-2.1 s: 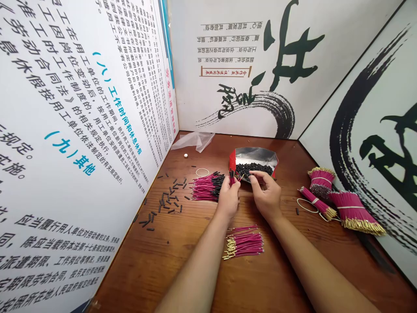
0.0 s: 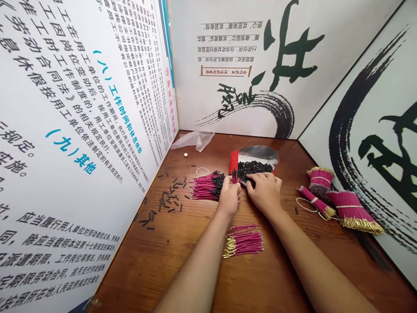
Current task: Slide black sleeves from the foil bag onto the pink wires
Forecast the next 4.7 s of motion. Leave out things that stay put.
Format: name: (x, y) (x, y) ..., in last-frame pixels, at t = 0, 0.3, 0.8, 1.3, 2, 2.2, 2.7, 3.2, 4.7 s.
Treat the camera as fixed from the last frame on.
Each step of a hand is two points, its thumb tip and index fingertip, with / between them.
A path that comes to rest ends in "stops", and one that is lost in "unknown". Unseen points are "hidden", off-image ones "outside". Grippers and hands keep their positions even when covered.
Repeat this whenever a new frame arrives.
small black sleeve: hidden hidden hidden hidden (249, 178) (247, 179) (245, 179) (247, 179) (239, 177)
right hand: (251, 179)/(248, 177) (249, 179)/(246, 179) (251, 177)/(248, 175) (251, 178)/(250, 177) (251, 179)/(250, 178) (249, 180)/(248, 180) (249, 180)/(247, 179) (250, 180)/(249, 180) (240, 181)/(242, 177)

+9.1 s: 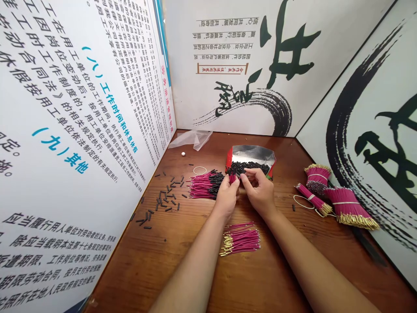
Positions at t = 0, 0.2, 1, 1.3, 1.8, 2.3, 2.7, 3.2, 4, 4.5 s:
left hand: (243, 176)/(238, 179) (243, 176)/(238, 179) (243, 179)/(239, 178) (244, 178)/(240, 177) (243, 177)/(238, 178) (241, 176)/(236, 177) (241, 177)/(236, 178) (242, 179)/(240, 183) (206, 190)/(208, 178) (210, 200)/(210, 175)
right hand: (242, 176)/(243, 172) (241, 176)/(242, 173) (242, 176)/(243, 173) (242, 176)/(243, 172) (243, 175)/(244, 172) (245, 176)/(244, 174) (247, 175)/(246, 173) (255, 174)/(251, 172) stops

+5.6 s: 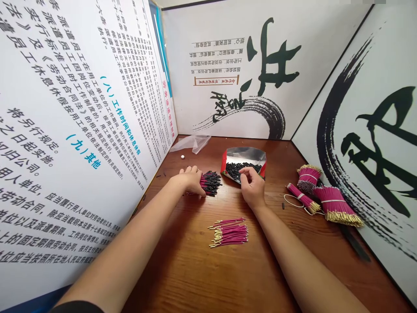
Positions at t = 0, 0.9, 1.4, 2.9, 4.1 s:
left hand: (204, 198)/(203, 177) (211, 193)/(207, 184) (211, 186)/(208, 185) (211, 188)/(211, 184) (209, 184)/(210, 181)

